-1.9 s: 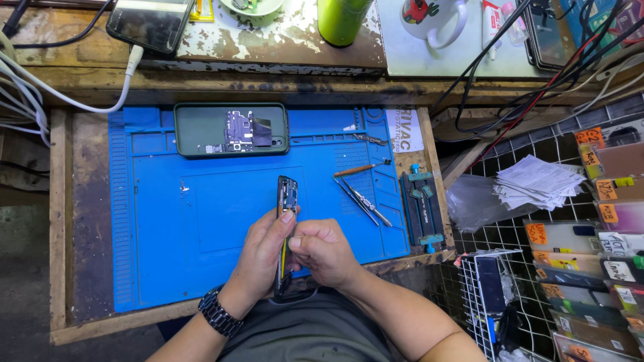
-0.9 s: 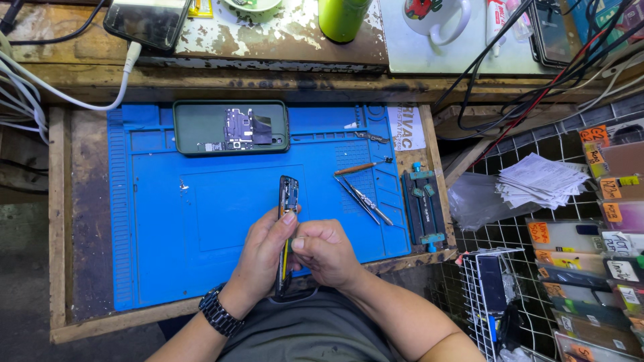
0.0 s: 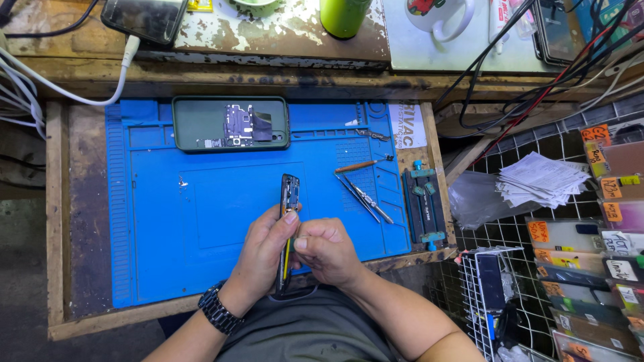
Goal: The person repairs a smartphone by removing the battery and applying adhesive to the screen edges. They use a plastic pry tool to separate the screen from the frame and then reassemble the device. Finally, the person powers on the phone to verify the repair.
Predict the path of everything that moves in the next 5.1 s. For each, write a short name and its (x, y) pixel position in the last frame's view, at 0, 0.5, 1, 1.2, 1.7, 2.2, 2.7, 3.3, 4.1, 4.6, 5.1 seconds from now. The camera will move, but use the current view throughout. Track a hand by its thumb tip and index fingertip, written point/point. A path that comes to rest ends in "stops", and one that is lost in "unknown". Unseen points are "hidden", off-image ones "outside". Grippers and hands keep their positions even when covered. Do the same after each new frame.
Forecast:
opened black smartphone: (287, 233) (287, 235) (286, 233) (286, 234) (286, 234) (283, 233) (262, 228) (242, 206) (221, 154) (242, 161) (259, 167)
yellow-edged phone battery: (288, 256) (288, 257) (289, 256) (289, 256) (288, 257) (284, 256) (299, 222) (318, 193) (322, 118) (311, 113) (311, 113)
left hand: (290, 215)/(306, 215) (290, 215)/(305, 214) (290, 215)/(304, 212) (289, 215)/(305, 213) (288, 215)/(305, 213) (287, 214)/(298, 226) (242, 208)/(279, 191) (220, 190)/(261, 162) (150, 128)/(261, 116) (197, 130)/(263, 121) (222, 144)/(271, 130)
right hand: (302, 240)/(316, 256) (303, 242)/(316, 256) (305, 241)/(316, 256) (304, 242)/(316, 257) (305, 243)/(319, 257) (305, 240)/(315, 254) (331, 210)/(326, 217) (327, 199)/(338, 163) (328, 145)/(329, 117) (292, 153)/(286, 136) (253, 157)/(248, 142)

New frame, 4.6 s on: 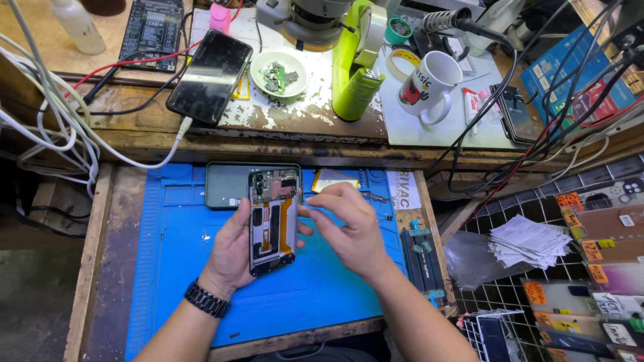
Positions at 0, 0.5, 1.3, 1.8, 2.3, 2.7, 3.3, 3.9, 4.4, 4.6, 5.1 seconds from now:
opened black smartphone: (273, 221) (283, 227) (283, 234) (285, 236) (286, 238) (286, 238) (286, 238) (285, 236) (285, 234) (284, 235) (261, 219)
left hand: (241, 196)/(291, 189) (256, 207)/(294, 196) (261, 219)/(300, 217) (267, 220)/(300, 236) (265, 218)/(304, 215) (271, 220)/(306, 227) (269, 218)/(304, 230) (269, 218)/(301, 214) (261, 212)/(298, 213) (261, 211)/(300, 214) (227, 199)/(280, 194)
right hand: (315, 215)/(311, 202) (283, 219)/(282, 206) (287, 227)/(285, 216) (291, 224)/(295, 217) (293, 227)/(294, 218) (292, 229)/(293, 220) (294, 225)/(301, 217) (292, 231)/(297, 224) (287, 225)/(296, 210) (288, 225)/(289, 215) (278, 287)/(272, 281)

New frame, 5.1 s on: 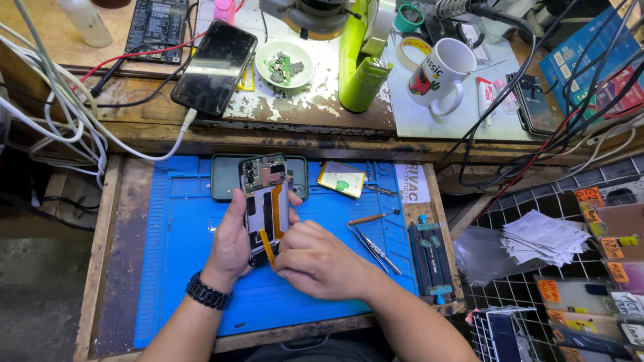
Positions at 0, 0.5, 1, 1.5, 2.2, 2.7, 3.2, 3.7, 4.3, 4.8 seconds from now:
opened black smartphone: (266, 209) (263, 209) (279, 214) (290, 259) (294, 256) (288, 258) stops
needle-tip squeeze bottle: (87, 21) (87, 21) (87, 21) (87, 21) (87, 21) (87, 21) (87, 21) (68, 4) (135, 84) (296, 222)
left hand: (232, 189)/(285, 184) (233, 200)/(267, 170) (268, 212)/(263, 190) (280, 291)/(277, 223) (274, 287)/(283, 223) (250, 279)/(237, 231) (169, 82)/(105, 25) outside (160, 93)/(126, 76) (297, 247)/(278, 199)
right hand: (283, 277)/(278, 272) (312, 226)/(313, 224) (314, 242)/(307, 183) (317, 253)/(283, 226) (330, 217)/(322, 197) (350, 190)/(346, 177) (341, 196)/(337, 184) (334, 197)/(331, 186) (330, 202)/(327, 181) (305, 245)/(299, 206)

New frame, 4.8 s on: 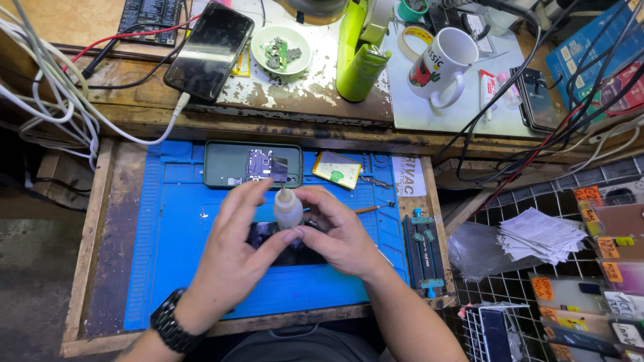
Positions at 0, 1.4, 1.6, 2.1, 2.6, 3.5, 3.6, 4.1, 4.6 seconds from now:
opened black smartphone: (287, 244) (302, 252) (301, 251) (296, 265) (301, 277) (300, 269) stops
needle-tip squeeze bottle: (288, 209) (349, 259) (342, 255) (340, 253) (350, 259) (377, 239) (378, 238) (376, 239) (348, 257)
left hand: (288, 235)/(270, 187) (293, 289)/(276, 221) (293, 288)/(272, 219) (286, 297)/(268, 231) (281, 308)/(274, 241) (265, 274)/(261, 243) (263, 271)/(256, 237) (260, 268)/(253, 236) (269, 275)/(261, 240)
right hand: (298, 233)/(292, 194) (357, 276)/(357, 246) (351, 273)/(350, 242) (350, 273)/(347, 240) (359, 275)/(356, 246) (384, 256)/(389, 227) (385, 253)/(391, 224) (383, 254)/(385, 227) (358, 275)/(358, 247)

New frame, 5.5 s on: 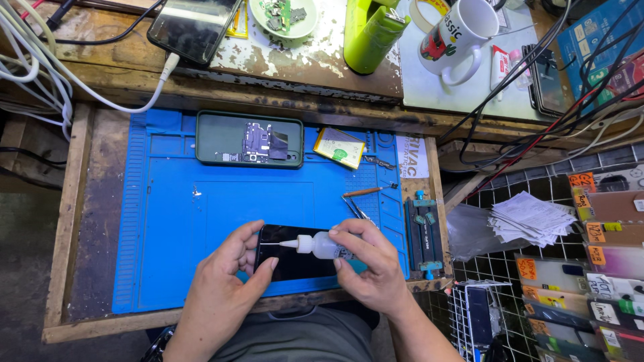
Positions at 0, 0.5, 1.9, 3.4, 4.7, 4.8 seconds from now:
needle-tip squeeze bottle: (326, 245) (325, 242) (325, 243) (334, 234) (355, 242) (358, 243)
right hand: (338, 261)/(333, 233) (338, 258)/(332, 230) (341, 259)/(330, 229) (345, 249)/(340, 221) (368, 257)/(363, 229) (370, 260)/(366, 230)

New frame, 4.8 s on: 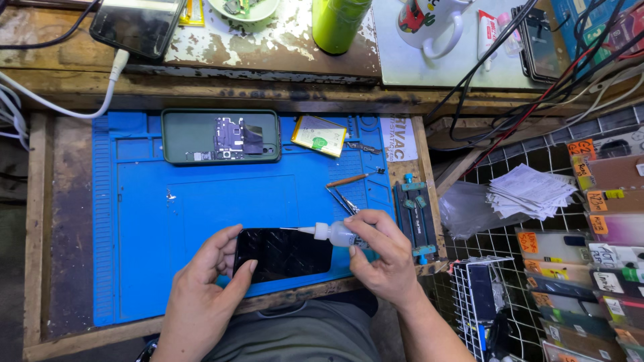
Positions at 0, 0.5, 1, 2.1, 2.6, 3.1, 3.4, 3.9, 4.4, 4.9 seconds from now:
needle-tip squeeze bottle: (341, 234) (354, 236) (369, 237) (387, 242) (388, 245) (390, 248) (389, 250) (392, 254) (388, 259) (387, 265)
left hand: (254, 265)/(238, 228) (252, 266)/(236, 227) (250, 267)/(234, 228) (249, 265)/(233, 228) (248, 265)/(232, 228) (242, 258)/(228, 224) stops
right hand: (355, 250)/(348, 221) (366, 251)/(360, 224) (377, 252)/(377, 225) (394, 255)/(395, 230) (397, 259)/(395, 234) (398, 261)/(399, 235) (398, 264)/(398, 238) (400, 268)/(401, 241) (399, 273)/(396, 247) (398, 279)/(394, 253)

